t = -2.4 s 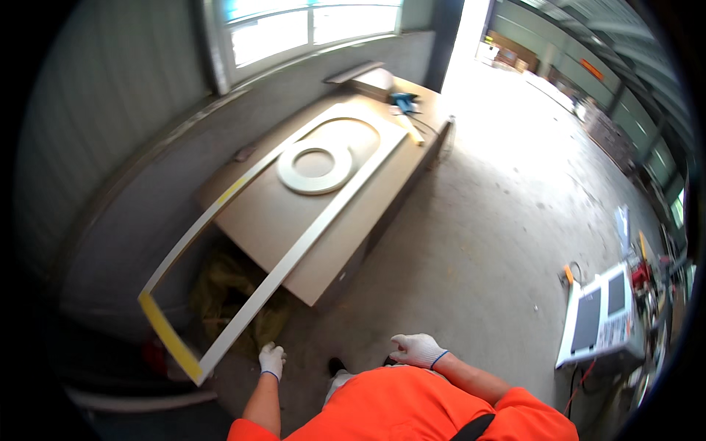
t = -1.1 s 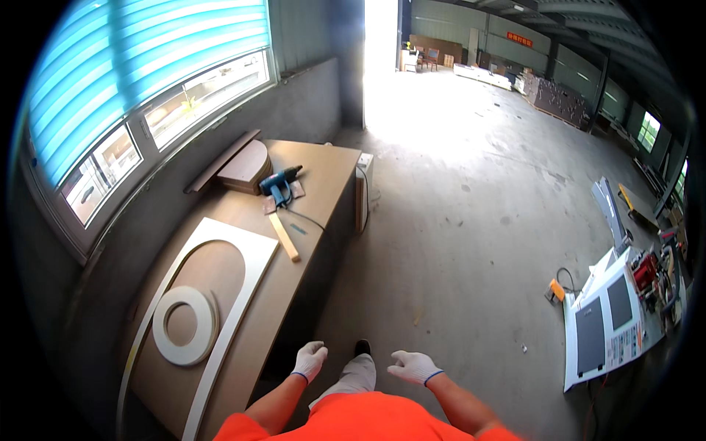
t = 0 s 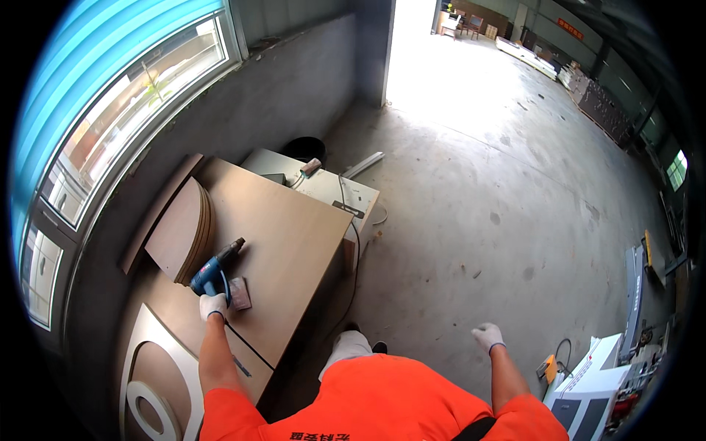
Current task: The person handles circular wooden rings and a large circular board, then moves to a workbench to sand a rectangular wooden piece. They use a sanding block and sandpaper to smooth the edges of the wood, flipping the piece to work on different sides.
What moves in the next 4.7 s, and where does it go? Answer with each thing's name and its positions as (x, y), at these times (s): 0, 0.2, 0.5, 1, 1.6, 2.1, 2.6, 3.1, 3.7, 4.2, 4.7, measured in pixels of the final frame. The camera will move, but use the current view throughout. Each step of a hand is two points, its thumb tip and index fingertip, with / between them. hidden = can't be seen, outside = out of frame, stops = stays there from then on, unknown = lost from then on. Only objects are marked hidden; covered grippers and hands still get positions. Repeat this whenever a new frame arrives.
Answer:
blue heat gun: (214, 271) (228, 246) (337, 163) (355, 167) (322, 202) (318, 192) stops
worn sandpaper piece: (239, 293) (239, 293) (239, 293) (239, 293) (239, 293) (239, 293) (255, 276) (288, 253) (319, 234) (278, 211) (266, 206)
worn sandpaper piece: (210, 312) (210, 312) (210, 312) (210, 312) (210, 312) (224, 299) hidden hidden hidden hidden hidden
long wooden sanding block: (222, 370) (222, 370) (222, 370) (222, 370) (222, 370) (222, 370) (222, 370) (222, 369) (231, 352) (249, 220) (244, 221)
left hand: (221, 297)/(217, 301) (243, 282)/(245, 283) (354, 206)/(341, 204) (328, 253)/(319, 259) (299, 326)/(291, 335) (254, 300)/(224, 301) (265, 292)/(239, 291) (251, 375)/(226, 388) (249, 361)/(243, 373) (252, 238)/(239, 236) (336, 349)/(330, 356)
right hand: (475, 331)/(479, 329) (448, 266)/(452, 259) (352, 192)/(352, 182) (363, 162)/(363, 163) (321, 190)/(316, 189) (308, 249)/(303, 242) (277, 274)/(253, 255) (303, 256)/(308, 251) (329, 237)/(331, 236) (286, 218)/(287, 219) (278, 216)/(272, 200)

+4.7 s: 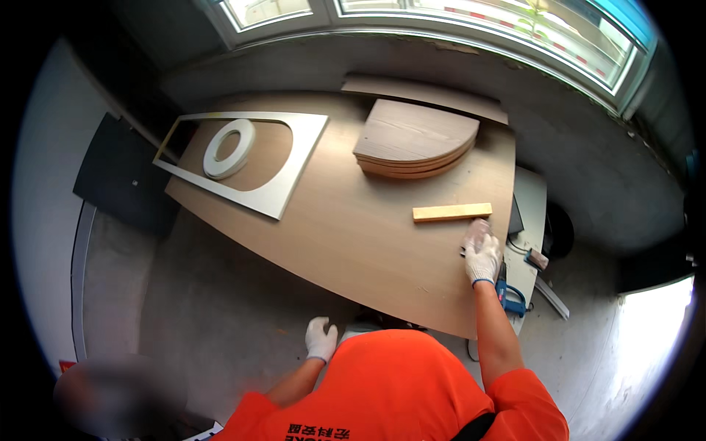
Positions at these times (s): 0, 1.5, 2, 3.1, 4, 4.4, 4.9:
white ring-shaped edge banding roll: (228, 148) (222, 148) (238, 145) (184, 160) (126, 364) (131, 395) (132, 428)
left hand: (334, 327)/(327, 321) (243, 355)/(245, 356) (252, 340)/(259, 347) (253, 390)/(257, 389) (118, 361)/(124, 357) (127, 394)/(129, 389) (128, 427)/(129, 426)
right hand: (471, 248)/(488, 234) (244, 179)/(245, 173) (255, 171)/(248, 151) (154, 148)/(168, 144) (121, 357)/(126, 359) (127, 394)/(130, 393) (127, 421)/(129, 422)

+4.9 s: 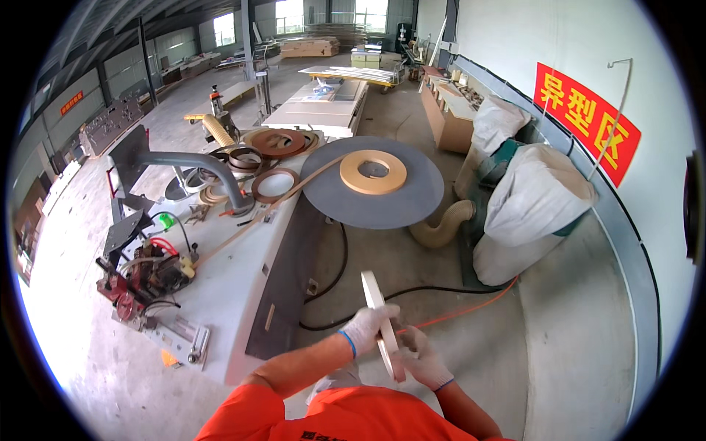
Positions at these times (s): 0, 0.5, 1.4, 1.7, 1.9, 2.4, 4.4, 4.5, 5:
white ring-shaped edge banding roll: (381, 324) (308, 134) (285, 142) (285, 142) (285, 142) (285, 142) hidden hidden hidden
left hand: (396, 308)/(398, 314) (302, 124)/(306, 125) (273, 169)/(270, 176) (391, 140)/(387, 142) (504, 121)/(505, 120) (507, 113)/(510, 111) (381, 109)/(382, 109) (389, 98)/(389, 99) (393, 107)/(392, 108)
right hand: (394, 354)/(408, 326) (428, 302)/(436, 301) (471, 291)/(477, 293) (505, 291)/(508, 295) (512, 279)/(514, 284) (488, 212)/(485, 217) (428, 104)/(429, 108) (432, 101)/(434, 104) (441, 90)/(443, 92)

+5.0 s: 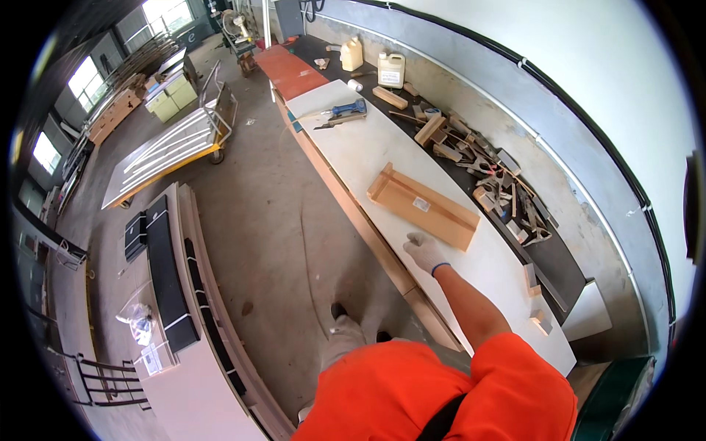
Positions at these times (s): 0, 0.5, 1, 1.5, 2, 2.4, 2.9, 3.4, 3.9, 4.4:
wooden panel with curved end: (424, 206) (423, 205) (379, 130) (238, 108) (190, 112) (172, 92) (148, 104) (143, 123) (142, 126) (146, 135)
strip of brown tape: (426, 201) (409, 192) (344, 116) (235, 88) (272, 94) (247, 123) (208, 104) (177, 123) hidden hidden
left hand: (317, 401)/(317, 403) (274, 252)/(275, 256) (340, 155)/(340, 151) (235, 118)/(235, 117) (181, 120)/(178, 118) (174, 103)/(170, 95) (153, 111)/(148, 104) (145, 127)/(140, 127) (142, 126)/(139, 128) (148, 131)/(145, 139)
right hand: (405, 245)/(409, 238) (414, 198)/(417, 197) (360, 125)/(361, 129) (239, 97)/(241, 104) (264, 94)/(264, 97) (251, 113)/(256, 116) (210, 107)/(213, 107) (179, 120)/(183, 120) (147, 77)/(151, 73) (153, 132)/(147, 142)

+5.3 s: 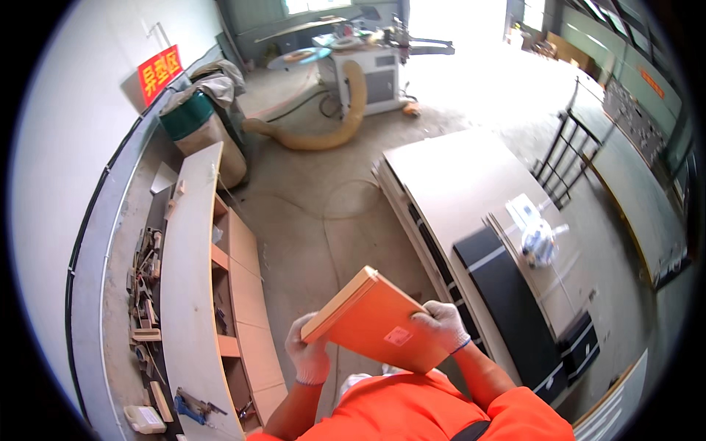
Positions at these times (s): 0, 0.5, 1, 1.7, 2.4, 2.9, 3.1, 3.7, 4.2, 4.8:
wooden panel with curved end: (381, 323) (289, 208) (276, 126) (256, 80) (273, 45) (268, 53) (266, 52) (265, 46) (269, 41) (282, 33)
left hand: (324, 326)/(316, 317) (244, 222)/(241, 226) (251, 129)/(246, 130) (244, 80)/(242, 81) (264, 49)/(267, 52) (269, 54)/(271, 52) (268, 52)/(271, 51) (264, 49)/(264, 54) (268, 43)/(267, 47) (281, 34)/(280, 36)
right hand: (410, 318)/(417, 321) (295, 198)/(310, 202) (291, 126)/(298, 129) (270, 78)/(275, 79) (275, 51)/(275, 51) (285, 59)/(285, 60) (279, 54)/(280, 55) (274, 38)/(275, 37) (278, 33)/(278, 33) (290, 28)/(292, 30)

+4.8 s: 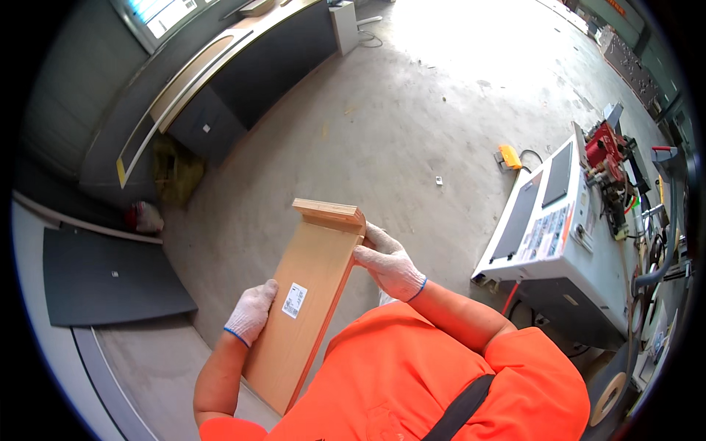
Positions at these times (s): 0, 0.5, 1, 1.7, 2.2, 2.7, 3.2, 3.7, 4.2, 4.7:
wooden panel with curved end: (304, 300) (308, 82) (299, 31) outside outside outside outside outside stops
left hand: (273, 280)/(283, 296) (279, 97)/(277, 73) (287, 29)/(287, 9) outside outside outside outside outside stops
right hand: (358, 245)/(348, 220) (345, 63)/(327, 67) (330, 22)/(319, 27) outside/(340, 2) outside outside stops

